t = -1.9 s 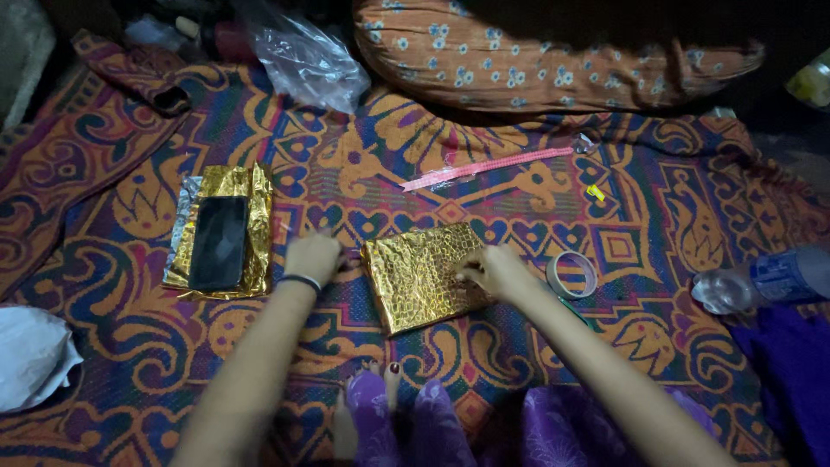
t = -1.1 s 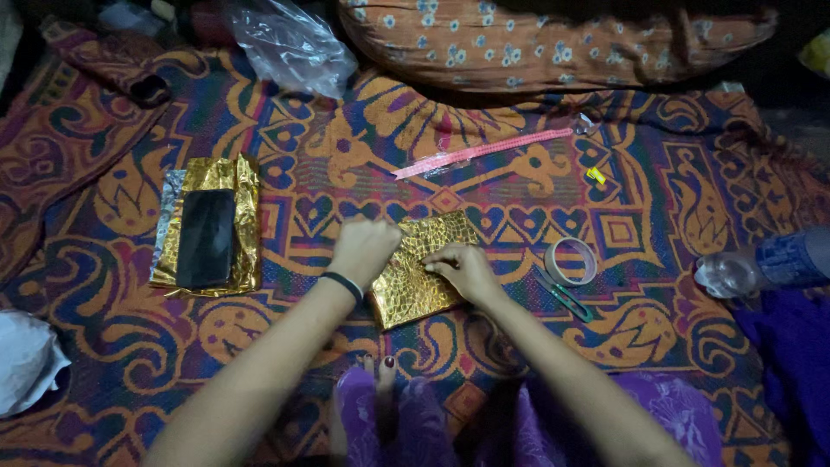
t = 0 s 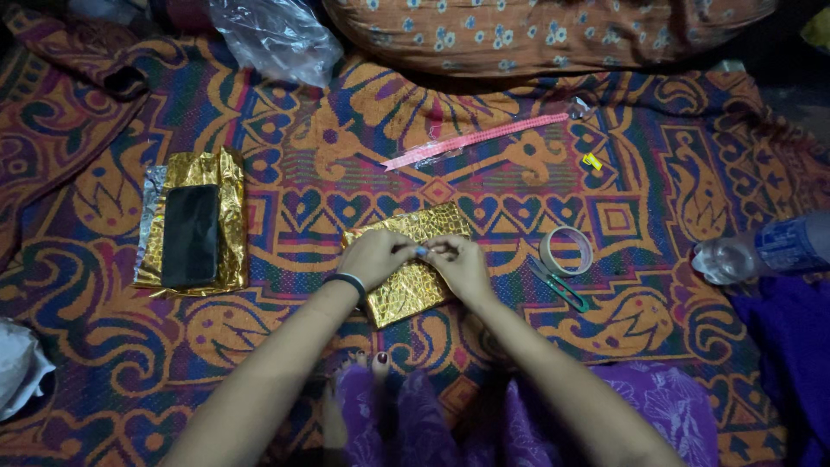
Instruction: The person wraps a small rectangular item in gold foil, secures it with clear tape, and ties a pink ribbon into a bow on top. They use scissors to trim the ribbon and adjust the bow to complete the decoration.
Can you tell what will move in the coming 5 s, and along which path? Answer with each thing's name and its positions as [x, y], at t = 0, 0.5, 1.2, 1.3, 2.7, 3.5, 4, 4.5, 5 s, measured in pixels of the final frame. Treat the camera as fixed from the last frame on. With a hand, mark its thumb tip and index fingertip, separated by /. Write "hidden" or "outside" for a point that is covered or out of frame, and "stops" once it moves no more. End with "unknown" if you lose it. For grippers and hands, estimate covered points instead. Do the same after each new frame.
left hand: [417, 255]/[412, 253] [420, 247]/[423, 251] [421, 242]/[421, 250] [422, 243]/[421, 247] [425, 270]/[424, 261] [423, 261]/[418, 258] stops
right hand: [426, 256]/[427, 246] [431, 252]/[441, 224] [426, 258]/[430, 256] [428, 258]/[431, 256] [434, 255]/[424, 250] [436, 261]/[439, 253] [439, 263]/[439, 258] stops

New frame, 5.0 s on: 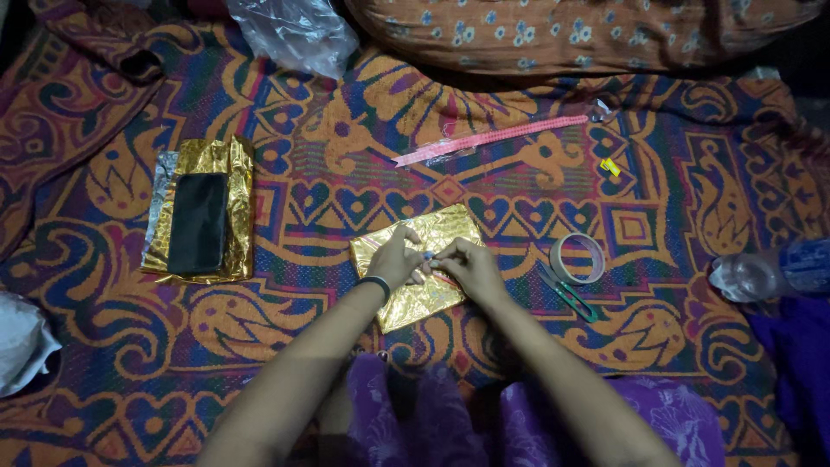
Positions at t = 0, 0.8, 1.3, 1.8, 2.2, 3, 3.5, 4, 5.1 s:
left hand: [423, 255]/[417, 243] [423, 263]/[397, 212] [420, 259]/[412, 212] [424, 259]/[428, 253] [426, 262]/[427, 256] [429, 259]/[430, 254] [426, 258]/[428, 253] stops

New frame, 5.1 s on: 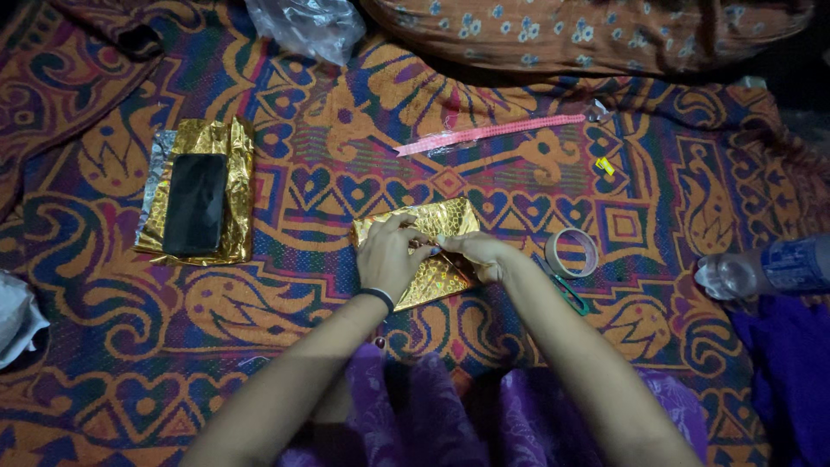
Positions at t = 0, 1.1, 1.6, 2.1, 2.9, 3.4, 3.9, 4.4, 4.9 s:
right hand: [439, 239]/[437, 253] [442, 231]/[443, 240] [445, 232]/[443, 228] [444, 232]/[467, 222] [438, 237]/[458, 235] [439, 236]/[459, 240] [445, 234]/[459, 233] stops

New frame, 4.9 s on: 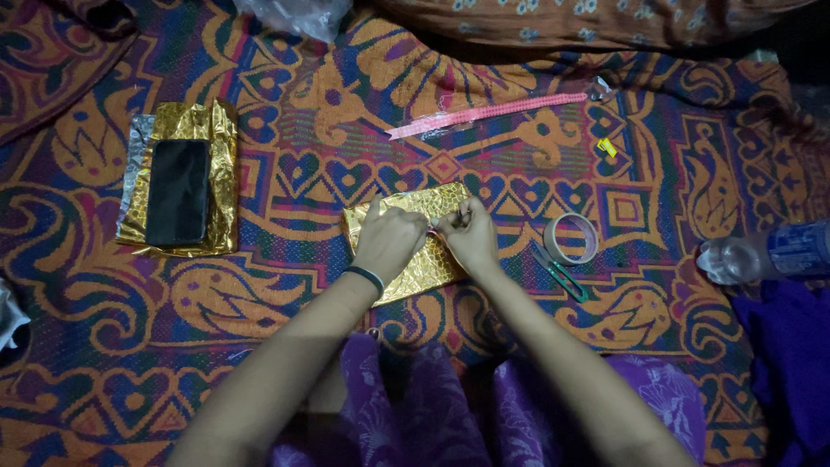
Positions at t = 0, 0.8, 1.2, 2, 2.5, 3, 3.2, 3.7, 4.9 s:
pink ribbon bow with thin ties: [432, 230] [430, 234] [425, 235] [427, 240] [421, 240] [420, 243] [423, 242] [422, 240] [434, 237]
right hand: [438, 221]/[460, 220] [445, 234]/[443, 236] [431, 232]/[432, 232] [432, 250]/[436, 244] [430, 246]/[434, 239] [428, 244]/[432, 238] [430, 242]/[440, 227] [430, 234]/[441, 224] [436, 229]/[433, 235]

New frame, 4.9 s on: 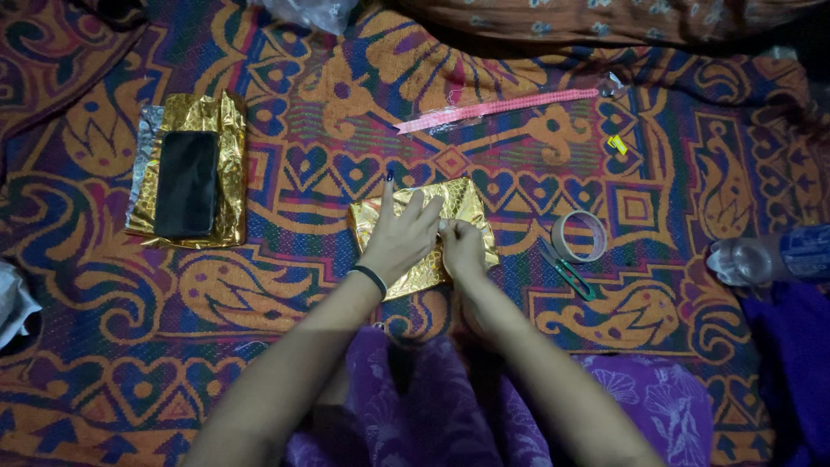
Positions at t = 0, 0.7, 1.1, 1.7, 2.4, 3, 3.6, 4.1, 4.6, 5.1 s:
left hand: [428, 231]/[425, 219] [432, 226]/[431, 212] [426, 223]/[421, 220] [427, 229]/[421, 218] [421, 229]/[428, 225] [421, 233]/[424, 227] [421, 234]/[413, 219] [424, 231]/[427, 226] [425, 234]/[426, 240] [423, 234]/[419, 234]

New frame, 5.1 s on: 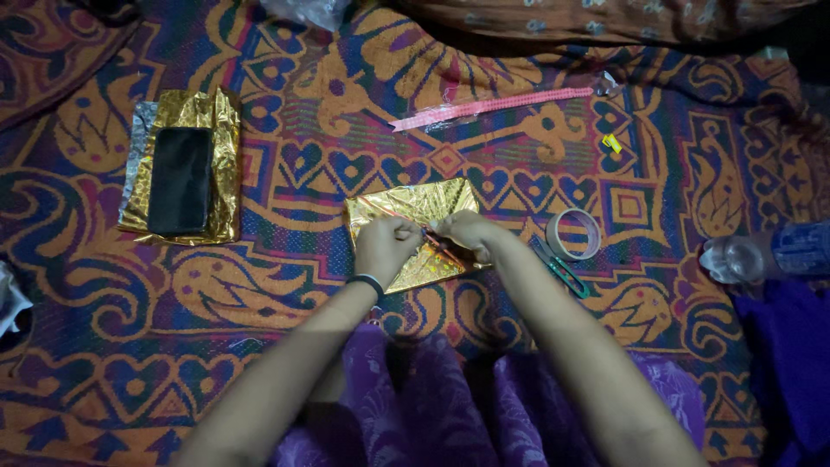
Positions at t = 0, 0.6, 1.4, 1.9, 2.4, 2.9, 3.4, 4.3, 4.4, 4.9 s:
gold foil-wrapped gift box: [418, 236] [418, 236] [418, 236] [418, 236] [418, 236] [418, 236] [420, 234] [410, 186] [403, 188] [402, 199]
pink ribbon bow with thin ties: [427, 233] [423, 229] [423, 227] [422, 228] [422, 228] [419, 227] [428, 229] [413, 165] [409, 175] [404, 202]
left hand: [417, 233]/[414, 234] [414, 230]/[413, 238] [411, 229]/[406, 232] [400, 237]/[400, 236] [405, 238]/[397, 236] [343, 195]/[336, 212] [364, 216]/[351, 208] [338, 189]/[344, 168] [327, 200]/[334, 176] [331, 217]/[337, 195]
right hand: [438, 228]/[443, 241] [431, 221]/[427, 234] [434, 217]/[435, 226] [439, 217]/[444, 228] [443, 217]/[446, 225] [500, 203]/[504, 206] [474, 211]/[487, 213] [497, 194]/[484, 188] [485, 210]/[473, 196] [464, 238]/[462, 212]

